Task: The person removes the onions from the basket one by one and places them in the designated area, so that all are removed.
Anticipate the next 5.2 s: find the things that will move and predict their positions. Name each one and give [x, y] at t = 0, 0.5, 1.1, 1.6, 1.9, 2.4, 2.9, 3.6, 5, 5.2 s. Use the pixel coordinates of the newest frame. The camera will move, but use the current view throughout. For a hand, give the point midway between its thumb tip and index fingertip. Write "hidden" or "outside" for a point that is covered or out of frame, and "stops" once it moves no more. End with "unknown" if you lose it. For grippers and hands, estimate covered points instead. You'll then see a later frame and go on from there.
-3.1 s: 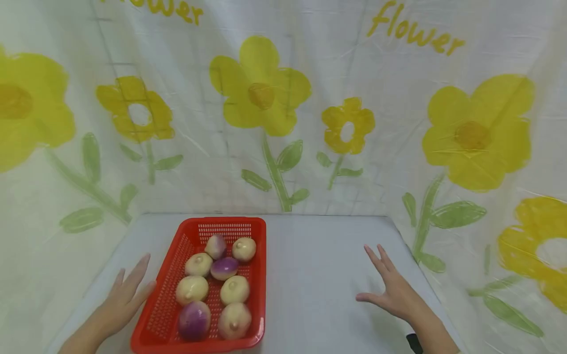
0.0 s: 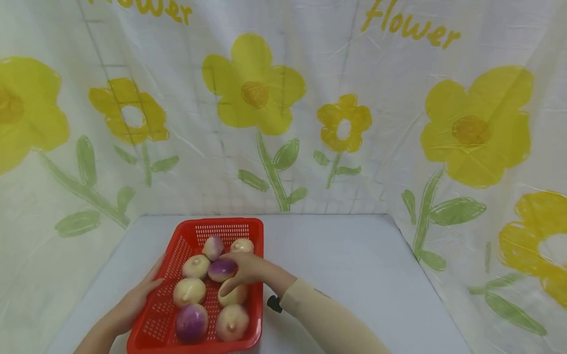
pale yellow onion: [232, 293] [228, 293] [218, 298] [215, 291] [220, 284] [224, 270] [240, 249] [269, 231] [285, 245] [286, 246]
right hand: [211, 276] [214, 280] [209, 296] [208, 287] [212, 281] [218, 264] [234, 244] [266, 225] [285, 240] [285, 242]

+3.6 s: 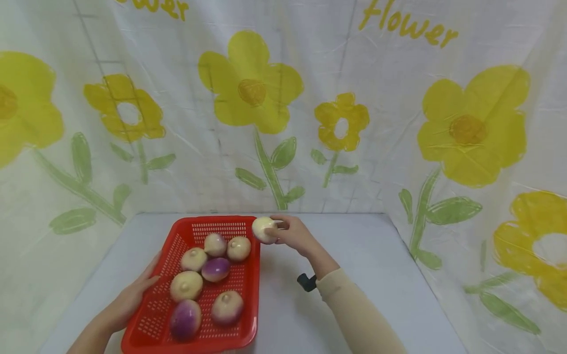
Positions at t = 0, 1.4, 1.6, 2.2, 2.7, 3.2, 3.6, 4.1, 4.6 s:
pale yellow onion: [265, 230] [282, 244] [282, 245] [282, 250] stops
right hand: [263, 224] [282, 239] [282, 240] [282, 242] [282, 243] [282, 233] [274, 230] [253, 234] [228, 252]

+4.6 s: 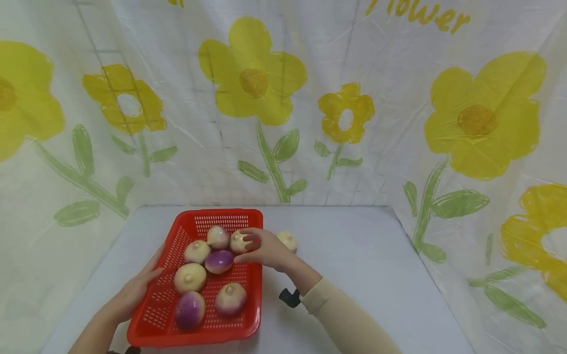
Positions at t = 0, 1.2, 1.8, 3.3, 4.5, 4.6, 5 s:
cream and purple onion: [230, 299] [230, 299] [231, 300] [217, 292] [254, 239] [261, 235] [284, 225]
right hand: [231, 245] [213, 276] [215, 292] [213, 292] [252, 233] [258, 230] [283, 219]

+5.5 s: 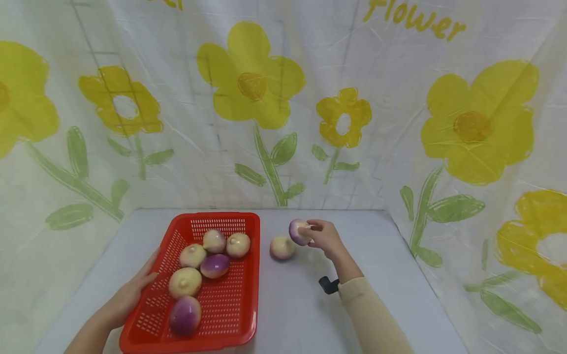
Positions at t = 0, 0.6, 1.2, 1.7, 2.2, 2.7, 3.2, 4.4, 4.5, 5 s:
cream and purple onion: [300, 232] [307, 242] [307, 246] stops
right hand: [299, 225] [305, 236] [306, 240] [306, 240] [313, 228] [297, 223] [261, 226] [211, 246] [210, 249] [205, 263]

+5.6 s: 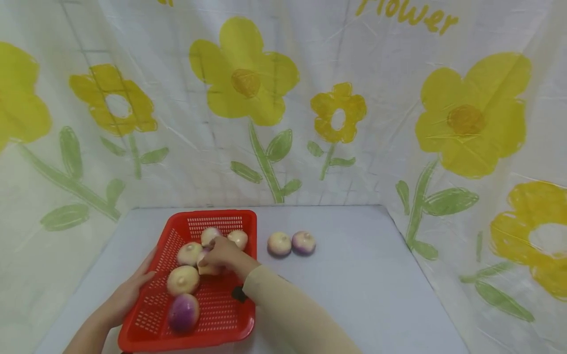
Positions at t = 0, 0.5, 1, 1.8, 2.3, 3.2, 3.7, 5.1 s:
purple and cream onion: [210, 263] [212, 252] [231, 236] [267, 231] [289, 228] [324, 228] [326, 237] [326, 241]
right hand: [200, 257] [200, 241] [220, 235] [260, 226] [285, 225] [324, 229] [327, 237] [332, 237]

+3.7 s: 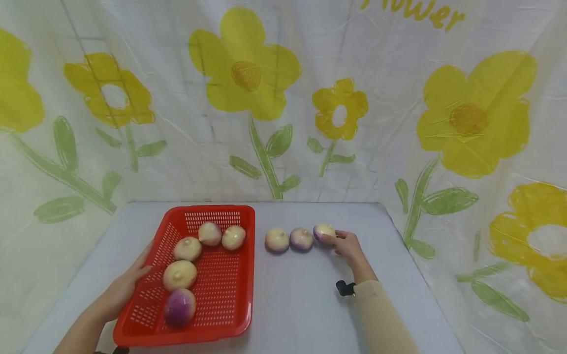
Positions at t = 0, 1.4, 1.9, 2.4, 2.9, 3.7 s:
right hand: [325, 234] [330, 235] [327, 223] [299, 214] [260, 213] [207, 238]

